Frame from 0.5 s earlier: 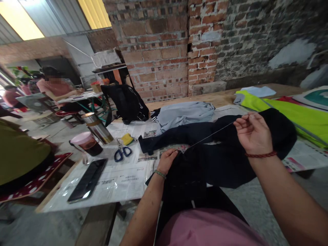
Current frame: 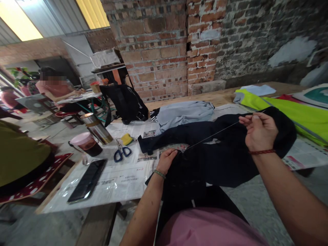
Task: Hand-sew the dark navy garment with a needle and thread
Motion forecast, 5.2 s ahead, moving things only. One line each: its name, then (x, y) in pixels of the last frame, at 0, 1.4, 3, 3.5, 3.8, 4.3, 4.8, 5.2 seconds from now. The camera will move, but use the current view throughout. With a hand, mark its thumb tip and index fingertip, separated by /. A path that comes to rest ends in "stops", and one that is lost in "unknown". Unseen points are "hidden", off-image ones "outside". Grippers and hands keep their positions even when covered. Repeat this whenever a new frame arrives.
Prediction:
dark navy garment: (220, 154) (230, 146) (222, 154) (223, 152) stops
sewing needle with thread: (241, 120) (196, 142) (236, 163) (182, 160) (183, 161) (184, 161) (185, 150) (182, 156)
left hand: (178, 152)/(178, 155) (172, 155)/(181, 151) (179, 159)/(179, 159) (178, 159)/(177, 157) (178, 159)/(178, 157) (181, 163)/(183, 161) stops
right hand: (254, 117)/(256, 114) (199, 143)/(195, 141) (244, 162)/(242, 154) (184, 164)/(183, 169) (185, 165)/(184, 170) (184, 162)/(183, 164) (190, 146)/(186, 147) (184, 158)/(183, 159)

